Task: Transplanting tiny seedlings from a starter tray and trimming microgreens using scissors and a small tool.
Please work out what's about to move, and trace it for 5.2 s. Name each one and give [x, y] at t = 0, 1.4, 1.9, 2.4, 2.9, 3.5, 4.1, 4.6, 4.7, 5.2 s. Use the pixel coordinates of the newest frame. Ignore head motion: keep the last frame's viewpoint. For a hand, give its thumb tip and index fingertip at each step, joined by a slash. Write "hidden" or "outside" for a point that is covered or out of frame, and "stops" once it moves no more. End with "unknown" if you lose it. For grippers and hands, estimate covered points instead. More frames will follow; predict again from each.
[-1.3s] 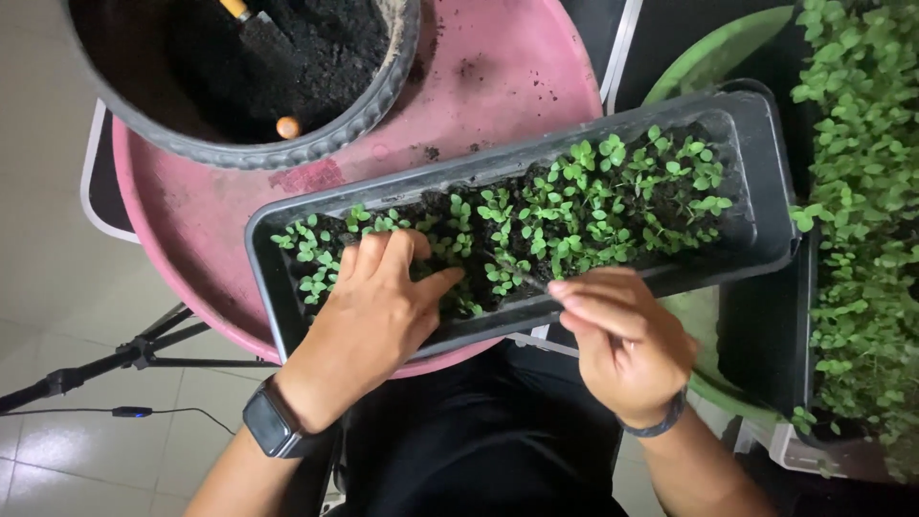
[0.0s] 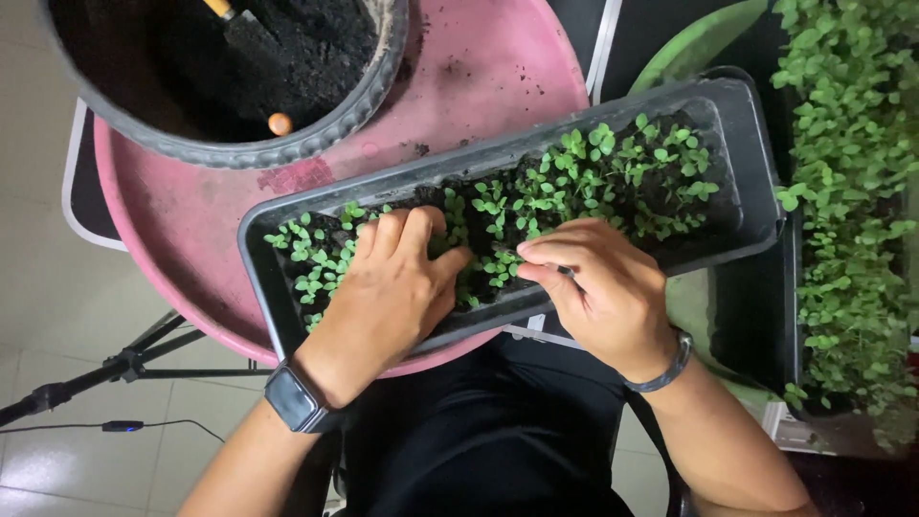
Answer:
thin metal planting tool: [560, 269] [633, 301] [594, 295] [584, 264] [489, 129] [462, 171] hidden hidden hidden hidden
left hand: [452, 282]/[465, 251] [462, 378]/[446, 382] [464, 367]/[471, 363] [476, 324]/[531, 361] [492, 330]/[524, 352] [495, 331]/[520, 359] stops
right hand: [516, 265]/[527, 253] [635, 301]/[660, 305] [570, 297]/[586, 284] [566, 254]/[565, 250] [466, 149]/[466, 158] [447, 174]/[452, 177] [411, 167]/[422, 168] [409, 187]/[429, 170] [410, 190]/[427, 169] [410, 183]/[420, 180]

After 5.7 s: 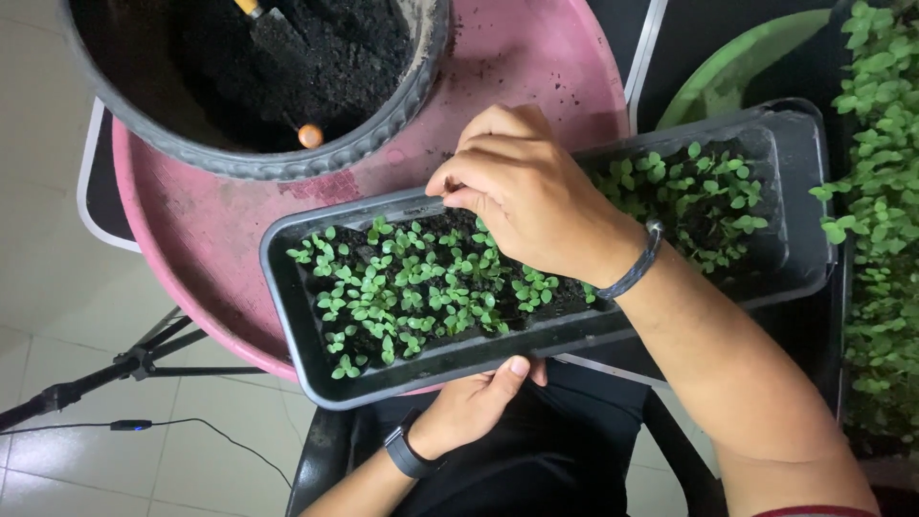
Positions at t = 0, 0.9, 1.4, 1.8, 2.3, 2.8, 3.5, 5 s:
thin metal planting tool: hidden hidden hidden hidden hidden [449, 215] hidden [444, 195]
left hand: [522, 358]/[543, 384] [521, 358]/[544, 384] [520, 357]/[543, 384] [520, 357]/[543, 383] [521, 356]/[543, 384] [523, 359]/[543, 384] [520, 356]/[542, 382] [535, 371]/[535, 388]
right hand: [444, 194]/[439, 194] [441, 201]/[454, 206] [443, 206]/[457, 217] [444, 207]/[458, 214] [444, 211]/[459, 214] [453, 196]/[461, 208] [437, 223]/[443, 209] [454, 214]/[460, 144]

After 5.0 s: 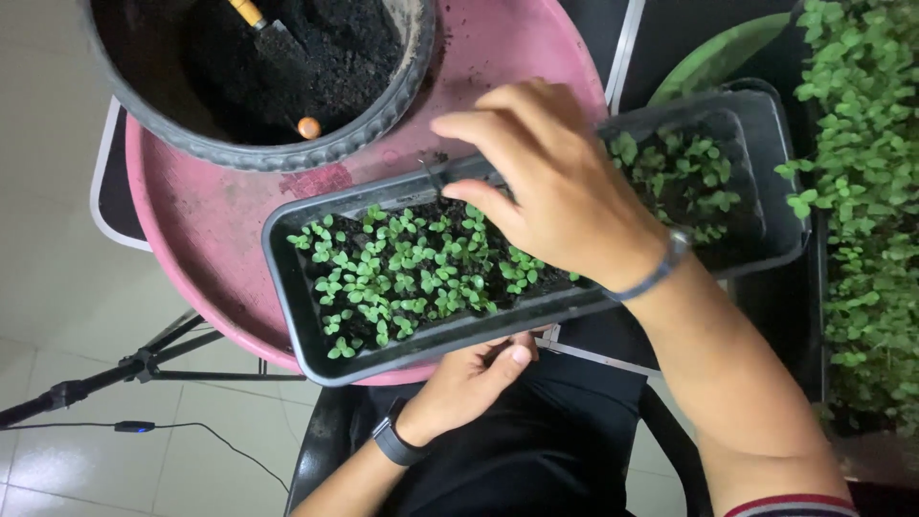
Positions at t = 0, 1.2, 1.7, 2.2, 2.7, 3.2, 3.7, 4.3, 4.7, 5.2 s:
black and green scissors: hidden hidden hidden [550, 429] outside outside [879, 516] [862, 513] outside outside
left hand: [525, 346]/[527, 366] [520, 333]/[513, 306] [513, 341]/[522, 319] outside/[646, 505] outside [877, 391]/[860, 366] [881, 355]/[887, 347] outside outside outside
right hand: [444, 196]/[446, 127] [535, 319]/[520, 293] [547, 333]/[525, 308] [610, 445]/[600, 436] outside outside outside/[839, 503] outside/[820, 499] outside/[867, 515] outside

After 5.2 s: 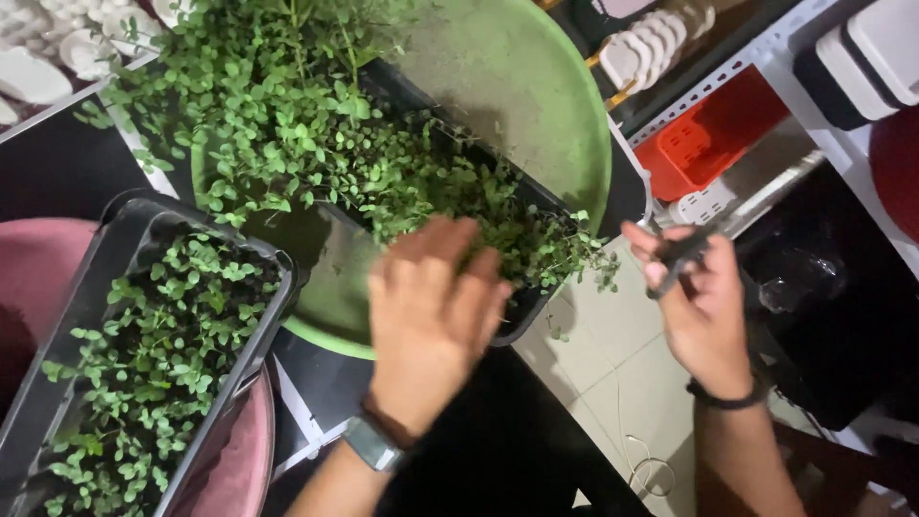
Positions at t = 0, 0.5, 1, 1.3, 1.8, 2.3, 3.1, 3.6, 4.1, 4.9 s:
black and green scissors: [695, 244] [665, 231] [666, 192] [669, 153] [678, 149] [687, 171] [685, 201] [705, 191] [740, 204] [678, 169]
left hand: [505, 282]/[489, 248] [529, 273]/[529, 243] [510, 295]/[505, 286] [557, 306]/[519, 314] [547, 210]/[551, 195] [521, 187]/[524, 180] [532, 230]/[548, 206] [540, 220]/[559, 211] [532, 190]/[542, 178] [553, 198]/[548, 191]
right hand: [649, 264]/[663, 241] [606, 274]/[627, 241] [617, 234]/[632, 202] [620, 202]/[631, 165] [628, 204]/[635, 167] [640, 217]/[648, 182] [632, 238]/[631, 210] [653, 226]/[649, 195] [673, 237]/[681, 200] [628, 210]/[627, 170]

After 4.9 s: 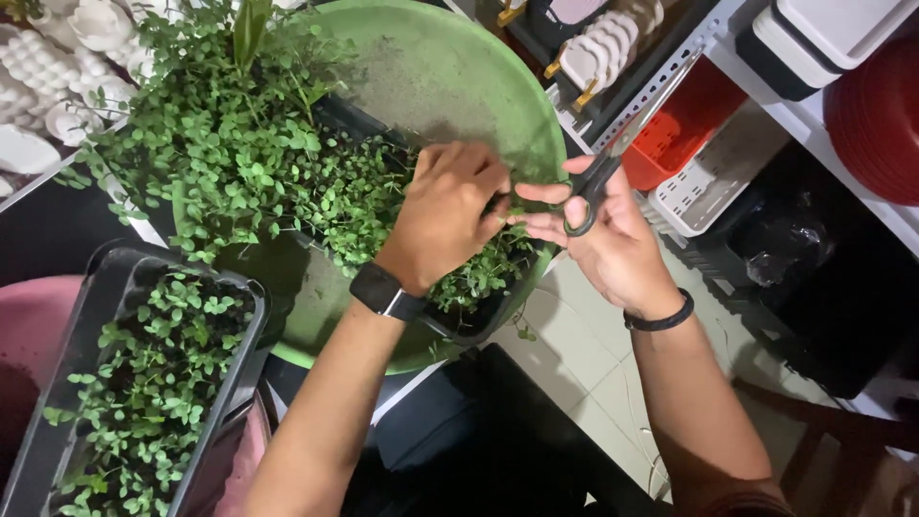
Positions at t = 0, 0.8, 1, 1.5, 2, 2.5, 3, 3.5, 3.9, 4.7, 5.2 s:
black and green scissors: [610, 158] [613, 169] [613, 168] [610, 172] [567, 216] [556, 207] [555, 201] [560, 200] [555, 201] [551, 203] [546, 209]
small green seedling cutting: hidden hidden [492, 170] [485, 156] [478, 160] [473, 160] [480, 159] [475, 162] [469, 167] [472, 172] [320, 251]
left hand: [505, 200]/[500, 194] [503, 189]/[500, 180] [489, 180]/[489, 166] [475, 150]/[481, 148] [474, 150]/[473, 143] [465, 150]/[471, 142] [467, 161]/[475, 153] [460, 168]/[470, 155] [450, 172]/[465, 157] [461, 175]/[470, 156] [317, 260]/[308, 254]
right hand: [570, 202]/[567, 165] [577, 213]/[567, 175] [579, 215]/[570, 178] [589, 214]/[595, 174] [605, 258]/[584, 199] [596, 247]/[579, 193] [592, 240]/[577, 192] [598, 235]/[585, 189] [592, 236]/[580, 192] [594, 225]/[583, 196] [572, 242]/[560, 195]

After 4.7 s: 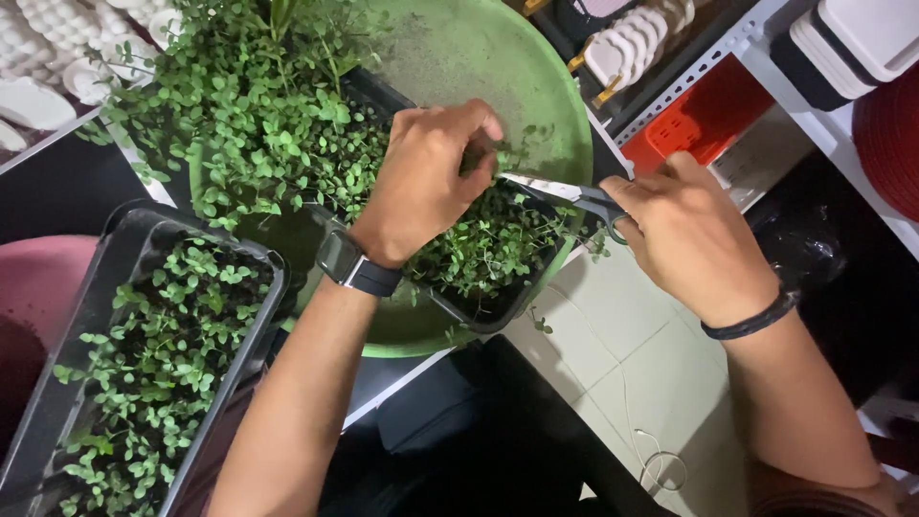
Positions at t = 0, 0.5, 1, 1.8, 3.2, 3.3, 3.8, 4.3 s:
black and green scissors: [579, 195] [585, 193] [413, 317] [399, 297] [273, 379] stops
small green seedling cutting: [503, 158] [351, 226] [217, 400] outside outside outside outside outside
left hand: [490, 160]/[502, 141] [345, 235]/[339, 227] outside outside outside outside outside outside
right hand: [620, 221]/[610, 191] [600, 236]/[593, 187] [437, 363]/[427, 330] [422, 323]/[419, 326] outside outside outside outside

